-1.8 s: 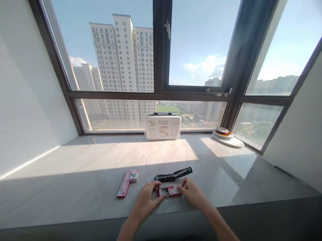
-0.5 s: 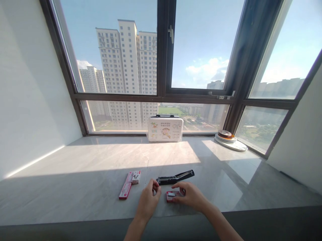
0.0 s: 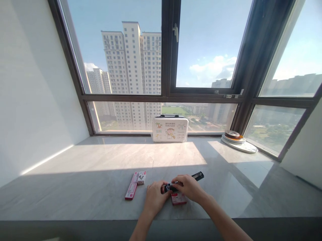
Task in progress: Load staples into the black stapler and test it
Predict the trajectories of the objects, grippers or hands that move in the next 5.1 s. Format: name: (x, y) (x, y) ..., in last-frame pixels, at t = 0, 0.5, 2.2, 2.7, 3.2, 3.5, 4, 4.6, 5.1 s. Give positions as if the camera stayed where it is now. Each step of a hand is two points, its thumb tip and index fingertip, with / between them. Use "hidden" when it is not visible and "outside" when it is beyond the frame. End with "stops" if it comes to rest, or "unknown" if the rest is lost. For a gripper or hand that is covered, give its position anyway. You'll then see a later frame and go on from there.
black stapler: (183, 183) (182, 183) (181, 182) (180, 181) (180, 180) (181, 180) (181, 180) (181, 181) (176, 183)
right hand: (175, 184)/(172, 184) (174, 185)/(170, 185) (175, 181)/(175, 187) (175, 181)/(174, 186) (174, 178)/(174, 180) (176, 176)/(176, 181) (176, 178)/(177, 182) (183, 181)/(184, 187) (177, 182)/(180, 179)

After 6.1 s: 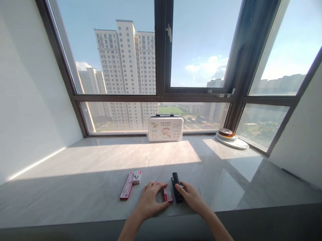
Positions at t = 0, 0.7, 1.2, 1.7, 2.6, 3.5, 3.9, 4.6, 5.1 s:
pink staple box: (168, 194) (170, 201) stops
pink staple box: (126, 192) (132, 198) (169, 194) (169, 197) stops
pink staple box: (130, 178) (130, 178) (130, 178) (130, 180) (169, 191) stops
small white printed box: (137, 177) (137, 177) (137, 177) (137, 177) (137, 177) (160, 179) (166, 177) (150, 180) (157, 180)
left hand: (166, 205)/(168, 185) (128, 205)/(132, 195) (172, 206)/(170, 184) (130, 188)/(131, 181) (169, 194)/(163, 177) (158, 176)/(157, 186) (159, 175)/(158, 183) (149, 175)/(152, 175) (154, 166)/(154, 170)
right hand: (177, 185)/(173, 186) (177, 186)/(176, 182) (175, 189)/(173, 184) (175, 189)/(174, 185) (177, 187)/(177, 182) (171, 204)/(172, 192) stops

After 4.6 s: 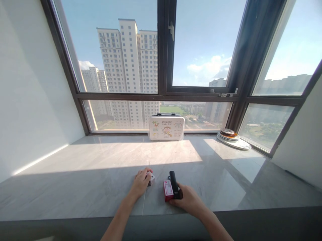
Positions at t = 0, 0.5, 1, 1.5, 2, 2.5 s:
black stapler: (175, 185) (175, 185) (174, 184) (188, 181) (230, 181) (231, 183)
pink staple box: (169, 200) (169, 200) (168, 200) (183, 195) (226, 194) (226, 194)
pink staple box: (169, 197) (169, 197) (168, 196) (183, 192) (226, 191) (226, 191)
pink staple box: (168, 188) (169, 188) (168, 188) (182, 185) (225, 184) (226, 185)
small white printed box: (150, 178) (158, 178) (165, 176) (179, 174) (217, 174) (217, 175)
left hand: (150, 173)/(152, 173) (155, 165)/(154, 168) (163, 172)/(161, 185) (180, 173)/(177, 191) (226, 180)/(223, 184) (186, 171)/(186, 175)
right hand: (172, 203)/(172, 189) (173, 203)/(172, 189) (172, 202)/(171, 190) (188, 198)/(185, 189) (230, 197)/(226, 190) (243, 197)/(243, 193)

